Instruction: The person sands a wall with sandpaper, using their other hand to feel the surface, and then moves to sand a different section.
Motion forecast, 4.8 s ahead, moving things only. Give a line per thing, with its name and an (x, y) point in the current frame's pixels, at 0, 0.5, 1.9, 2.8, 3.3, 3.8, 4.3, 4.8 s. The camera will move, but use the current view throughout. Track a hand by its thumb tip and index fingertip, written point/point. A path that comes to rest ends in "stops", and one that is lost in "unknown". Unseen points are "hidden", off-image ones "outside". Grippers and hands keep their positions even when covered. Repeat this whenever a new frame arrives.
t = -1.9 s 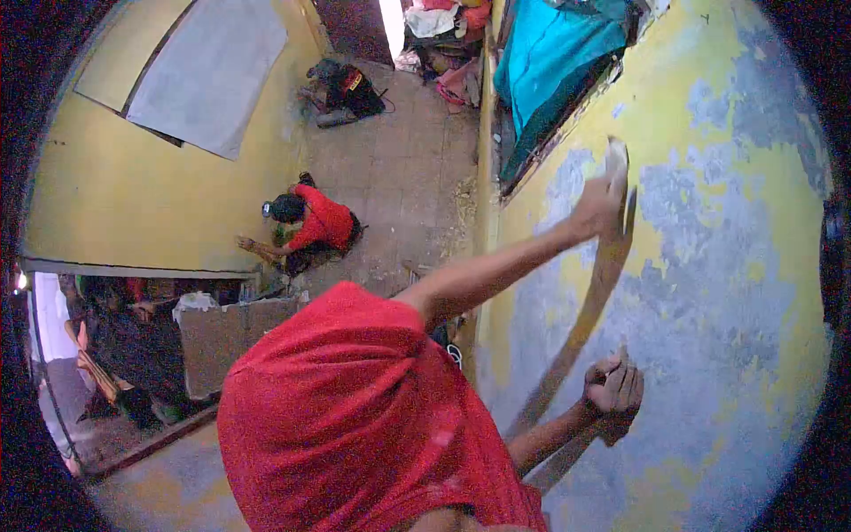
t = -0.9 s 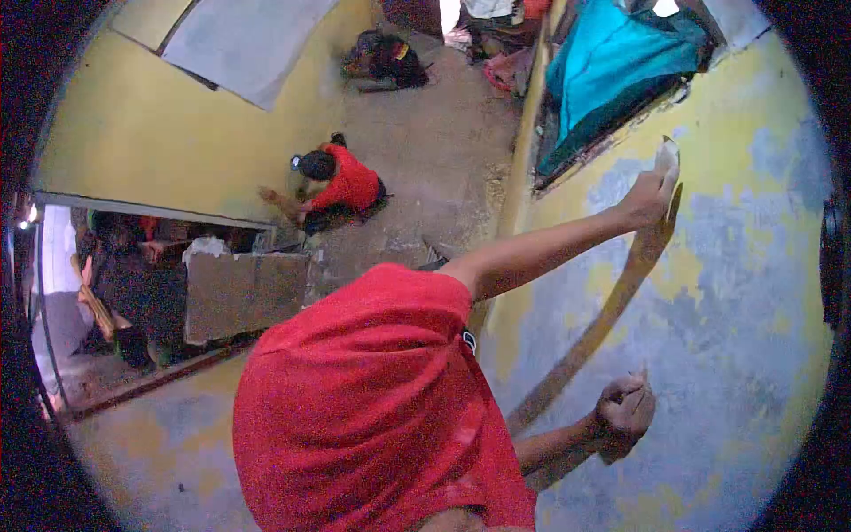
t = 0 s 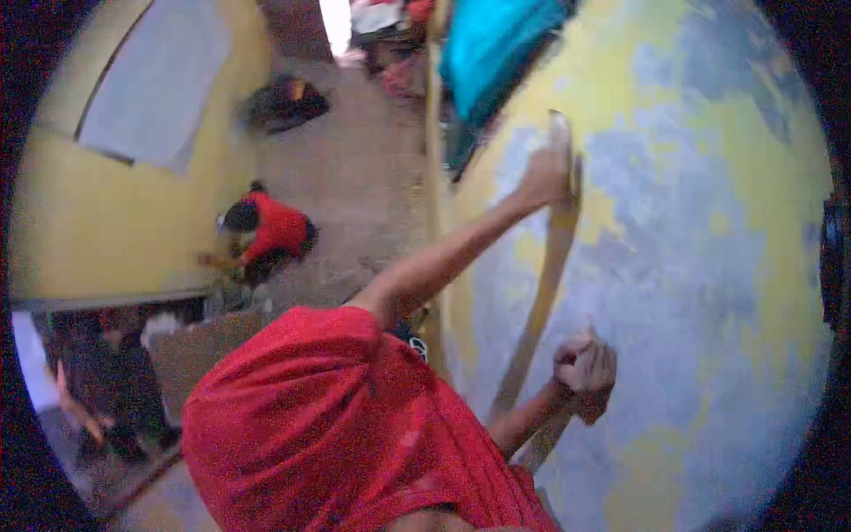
pale piece of sandpaper: (560, 132) (581, 220) (544, 214) (600, 218) (615, 199) (610, 221) (600, 183) (631, 196)
left hand: (573, 175)/(563, 155) (585, 262)/(582, 261) (546, 223)/(538, 234) (589, 258)/(596, 224) (608, 253)/(616, 214) (601, 256)/(609, 232) (602, 229)/(596, 208) (626, 249)/(641, 203)

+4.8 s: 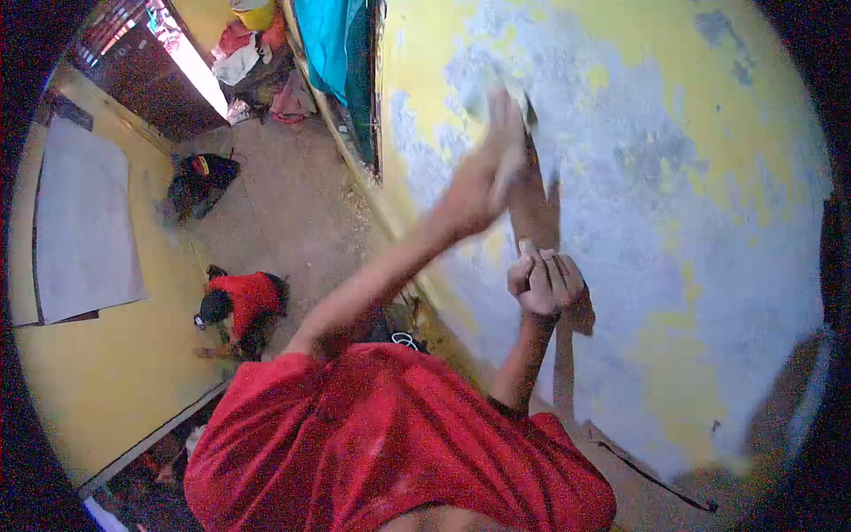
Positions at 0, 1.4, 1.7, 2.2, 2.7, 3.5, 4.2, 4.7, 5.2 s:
pale piece of sandpaper: (497, 105) (508, 99) (513, 61) (537, 46) (570, 74) (490, 53) (488, 61) (446, 30) (451, 39)
left hand: (520, 158)/(512, 105) (535, 176)/(529, 106) (532, 143)/(538, 71) (562, 141)/(573, 63) (567, 151)/(599, 96) (502, 102)/(498, 60) (513, 128)/(505, 63) (474, 70)/(480, 71) (496, 77)/(487, 59)
right hand: (535, 257)/(534, 245) (529, 247)/(531, 245) (531, 253)/(533, 255) (531, 251)/(532, 259) (530, 251)/(533, 268) (526, 254)/(532, 251) (523, 248)/(524, 244) (530, 252)/(529, 246) (523, 257)/(530, 258)

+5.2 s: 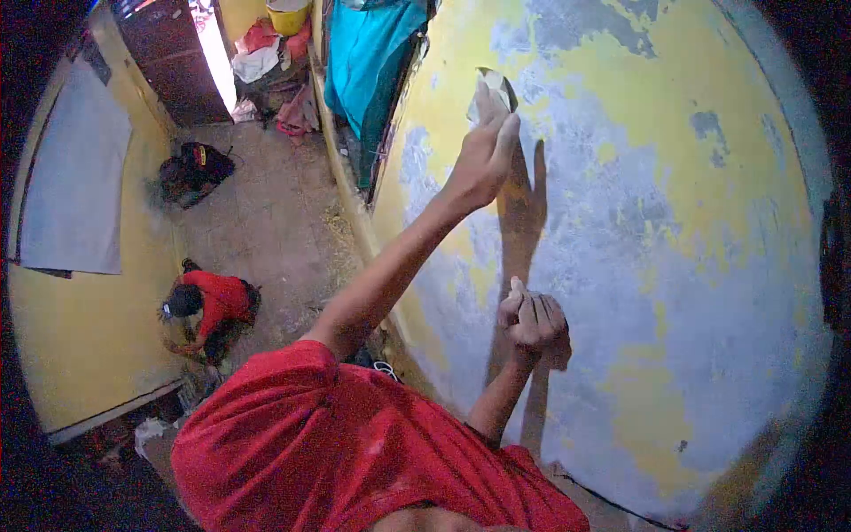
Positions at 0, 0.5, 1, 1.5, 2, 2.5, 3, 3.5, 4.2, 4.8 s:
pale piece of sandpaper: (491, 96) (497, 103) (491, 84) (468, 85) (445, 102) (419, 61) (434, 73) (419, 54) (467, 116) (443, 78)
left hand: (523, 137)/(514, 118) (509, 128)/(507, 143) (502, 106)/(502, 125) (480, 104)/(474, 122) (454, 112)/(450, 130) (425, 67)/(429, 95) (440, 86)/(440, 99) (429, 61)/(431, 78) (490, 143)/(491, 140) (450, 80)/(446, 107)
right hand: (515, 294)/(520, 296) (513, 292)/(520, 287) (514, 296)/(519, 293) (525, 292)/(521, 288) (523, 285)/(521, 279) (521, 287)/(522, 284) (532, 300)/(535, 301) (532, 292)/(531, 288) (521, 289)/(525, 282) (518, 287)/(520, 282)

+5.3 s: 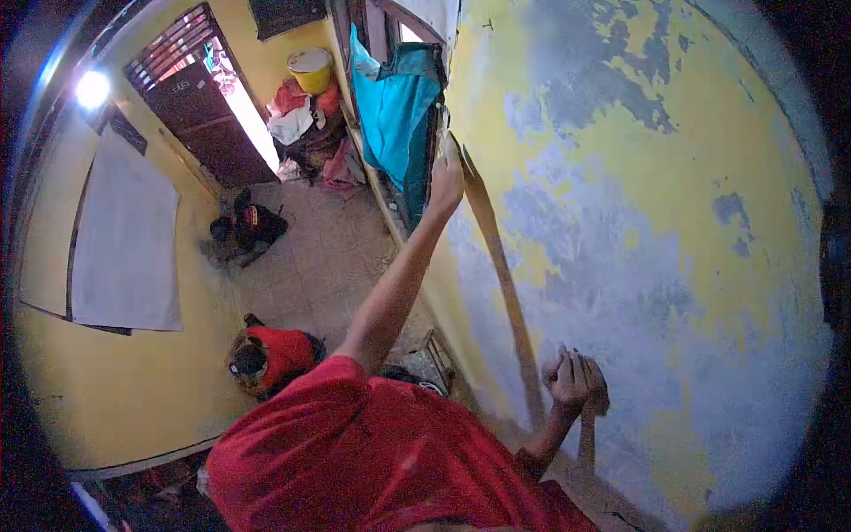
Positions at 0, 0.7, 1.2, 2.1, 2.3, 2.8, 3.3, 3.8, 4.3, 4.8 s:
pale piece of sandpaper: (449, 148) (466, 161) (470, 154) (461, 117) (467, 141) (474, 146) (451, 99) (471, 145) (456, 109) (460, 118)
left hand: (450, 141)/(459, 161) (479, 171)/(478, 164) (478, 160)/(484, 167) (472, 123)/(470, 115) (493, 158)/(478, 128) (505, 160)/(472, 129) (472, 123)/(455, 97) (493, 161)/(474, 131) (470, 127)/(462, 111) (495, 157)/(482, 126)

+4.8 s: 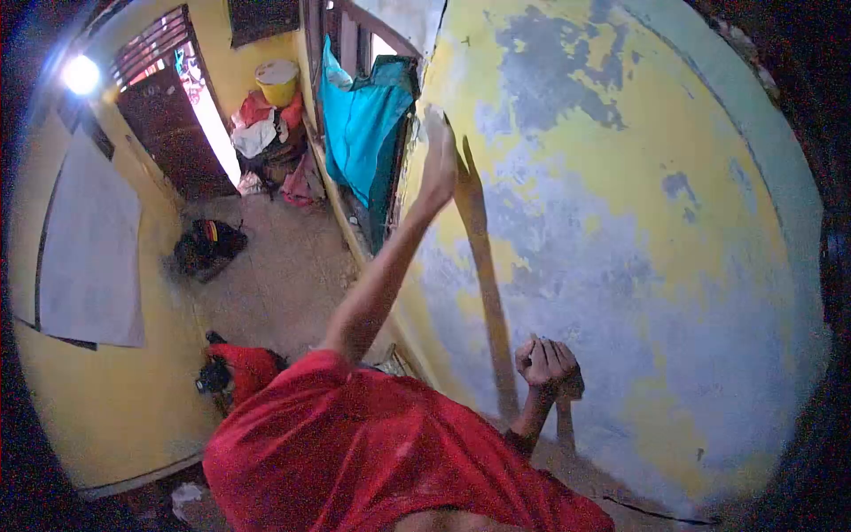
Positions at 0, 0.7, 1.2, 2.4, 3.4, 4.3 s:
pale piece of sandpaper: (433, 124) (464, 134) (454, 110) (471, 148) (442, 92) (443, 102)
left hand: (465, 159)/(453, 133) (490, 159)/(468, 121) (467, 135)/(466, 116) (490, 178)/(473, 143) (461, 111)/(457, 102) (467, 133)/(449, 100)

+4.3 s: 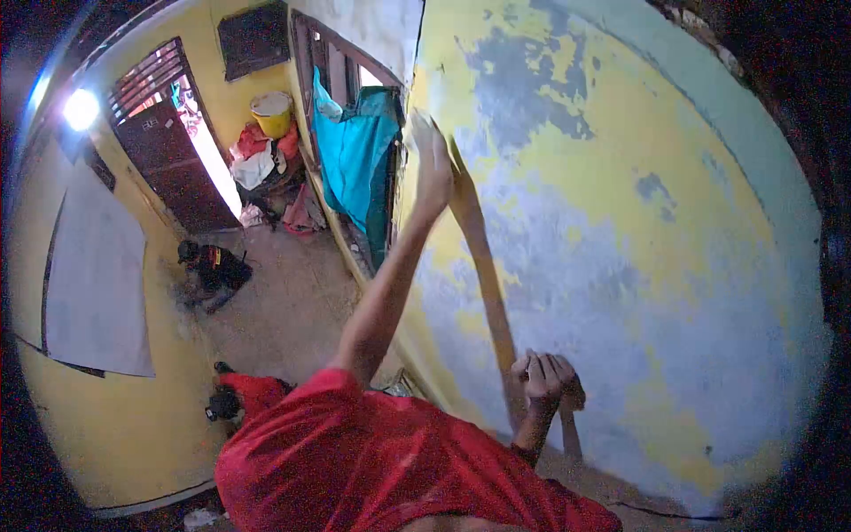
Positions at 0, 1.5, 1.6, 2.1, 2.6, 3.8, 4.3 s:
pale piece of sandpaper: (424, 129) (476, 183) (447, 140) (423, 116) (438, 136) (424, 109) (436, 121)
left hand: (449, 157)/(430, 126) (502, 213)/(481, 174) (461, 154)/(450, 139) (433, 122)/(427, 110) (465, 151)/(436, 122) (455, 134)/(436, 106) (457, 145)/(437, 112)

